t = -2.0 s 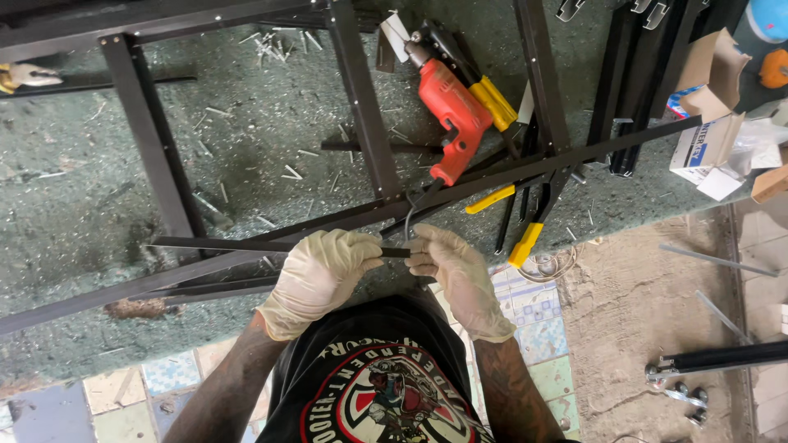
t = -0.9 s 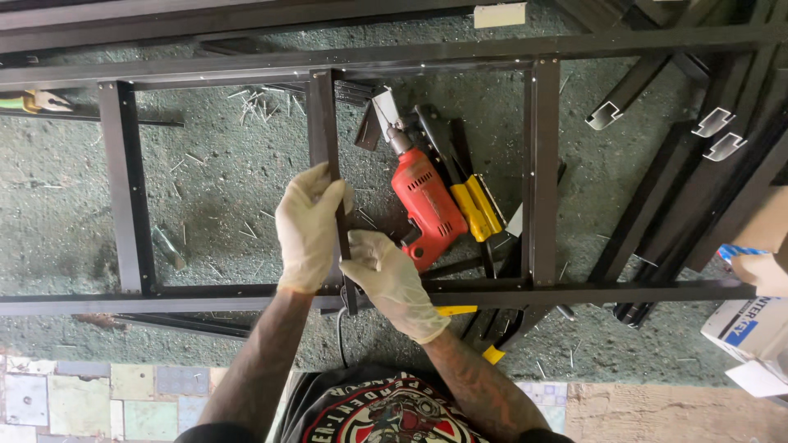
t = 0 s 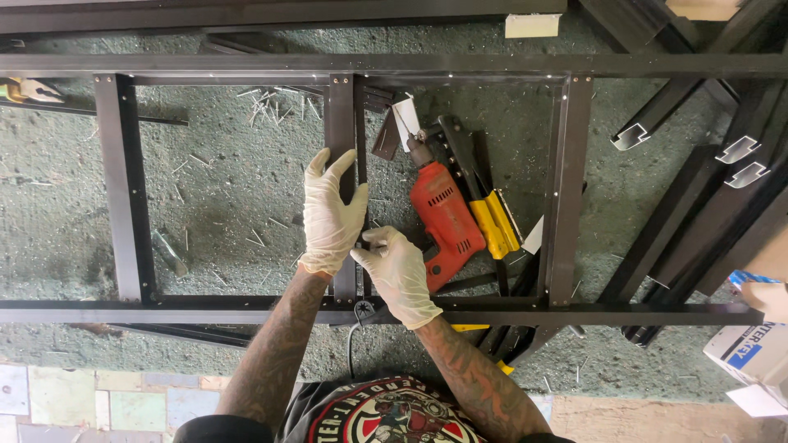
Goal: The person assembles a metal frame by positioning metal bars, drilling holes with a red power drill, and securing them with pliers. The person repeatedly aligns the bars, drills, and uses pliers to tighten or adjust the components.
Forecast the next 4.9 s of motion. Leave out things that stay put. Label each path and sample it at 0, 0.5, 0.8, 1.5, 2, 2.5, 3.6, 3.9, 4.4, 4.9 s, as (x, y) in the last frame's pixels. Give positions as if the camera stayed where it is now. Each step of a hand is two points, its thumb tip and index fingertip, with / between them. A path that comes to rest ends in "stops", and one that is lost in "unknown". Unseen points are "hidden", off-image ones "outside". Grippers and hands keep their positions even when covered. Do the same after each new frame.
left hand: (363, 189)/(351, 151) (356, 183)/(351, 150) (356, 179)/(350, 148) (348, 181)/(346, 150) (353, 182)/(349, 149) (351, 181)/(348, 150) (352, 183)/(354, 151) (357, 180)/(352, 151) (353, 176)/(351, 137) (353, 178)/(342, 135)
right hand: (351, 247)/(364, 234) (360, 250)/(360, 235) (365, 250)/(363, 239) (360, 294)/(374, 286) (363, 286)/(373, 291) (363, 291)/(372, 291) (364, 289)/(373, 282) (364, 294)/(373, 283) (363, 295)/(372, 279) (380, 139)/(390, 123)

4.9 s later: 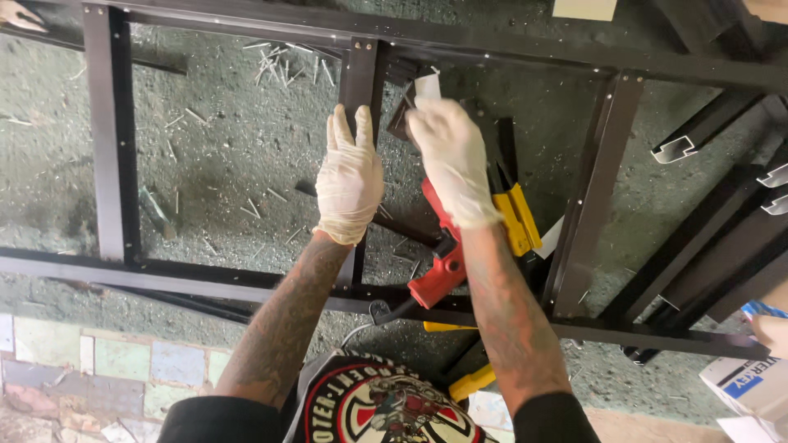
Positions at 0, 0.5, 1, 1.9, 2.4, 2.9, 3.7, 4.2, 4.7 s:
thin black metal strip: (373, 154) (372, 156) (373, 154) (372, 166) (370, 178) (370, 191) (367, 187) stops
left hand: (367, 155)/(362, 106) (368, 146)/(364, 102) (369, 149)/(365, 104) (365, 155)/(364, 112) (354, 152)/(359, 122) (364, 161)/(372, 155) stops
right hand: (406, 116)/(418, 99) (383, 64)/(387, 60) (389, 54)/(394, 68) (399, 76)/(400, 80) (369, 265)/(373, 250) (362, 296)/(367, 288) (355, 285)/(368, 283) stops

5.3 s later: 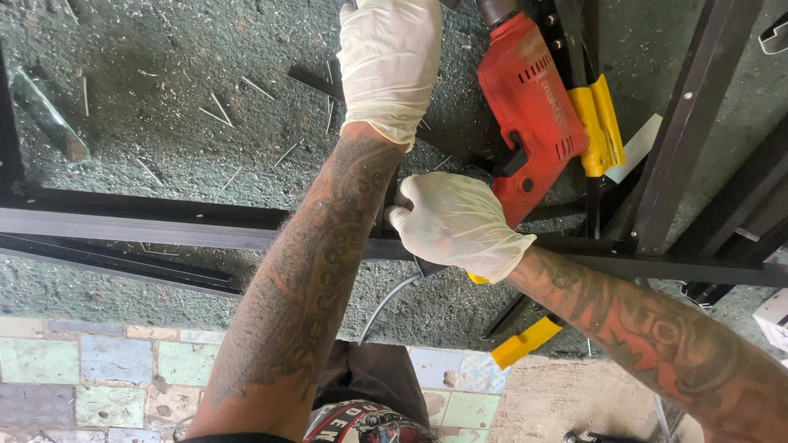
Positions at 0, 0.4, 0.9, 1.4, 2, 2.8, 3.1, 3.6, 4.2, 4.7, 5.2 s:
thin black metal strip: (410, 55) (415, 56) (417, 59) (423, 56) (411, 47) (416, 46) (414, 47) (414, 48) (415, 48) (413, 35) (409, 37)
red power drill: (532, 96) (532, 96) (532, 96) (532, 96) (532, 96) (532, 96) (532, 96) (532, 96) (532, 96) (576, 64) (738, 60)
left hand: (400, 20)/(416, 6) (400, 23)/(416, 8) (397, 25)/(411, 7) (404, 3)/outside (407, 17)/outside (415, 17)/outside (418, 19)/outside (414, 20)/outside (413, 5)/outside outside (410, 3)/outside
right hand: (397, 204)/(406, 205) (401, 203)/(406, 206) (400, 212)/(423, 212) (406, 215)/(424, 222) outside outside outside outside (642, 115)/(660, 76) (576, 89)/(524, 119) (739, 129)/(637, 159)

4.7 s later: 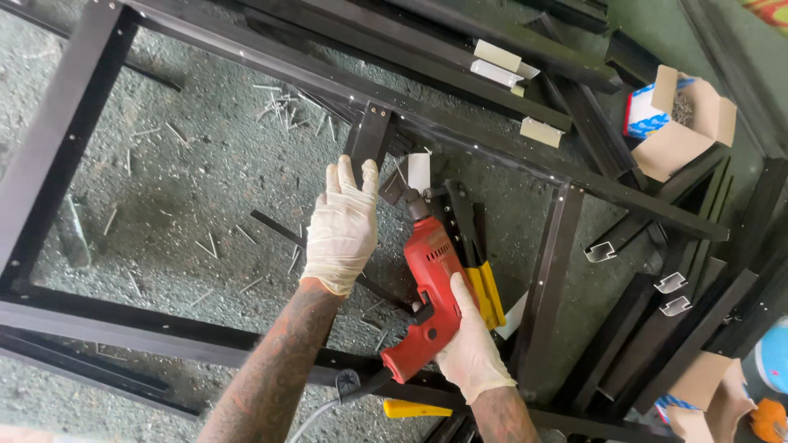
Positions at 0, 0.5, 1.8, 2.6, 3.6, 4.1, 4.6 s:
thin black metal strip: (357, 224) (356, 222) (350, 242) (349, 234) stops
red power drill: (435, 276) (508, 288) (524, 197) (521, 188) stops
right hand: (459, 274)/(429, 286) (554, 317)/(500, 327) (530, 194)/(510, 196) (521, 191)/(522, 188) (526, 191)/(509, 193) stops

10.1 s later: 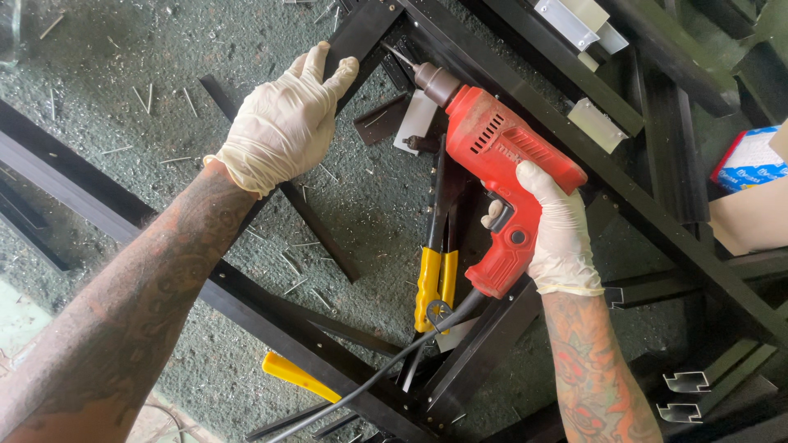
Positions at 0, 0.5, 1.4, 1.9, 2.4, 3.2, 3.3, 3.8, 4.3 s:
red power drill: (505, 148) (504, 147) (507, 148) (507, 150) (506, 148) (512, 242) (495, 269) (392, 300) (376, 269)
right hand: (524, 165)/(506, 162) (525, 167)/(507, 160) (527, 163)/(508, 163) (526, 166)/(509, 158) (525, 164)/(509, 159) (533, 263)/(513, 250) (511, 286)/(500, 269) (413, 312)/(390, 307) (398, 286)/(462, 308)

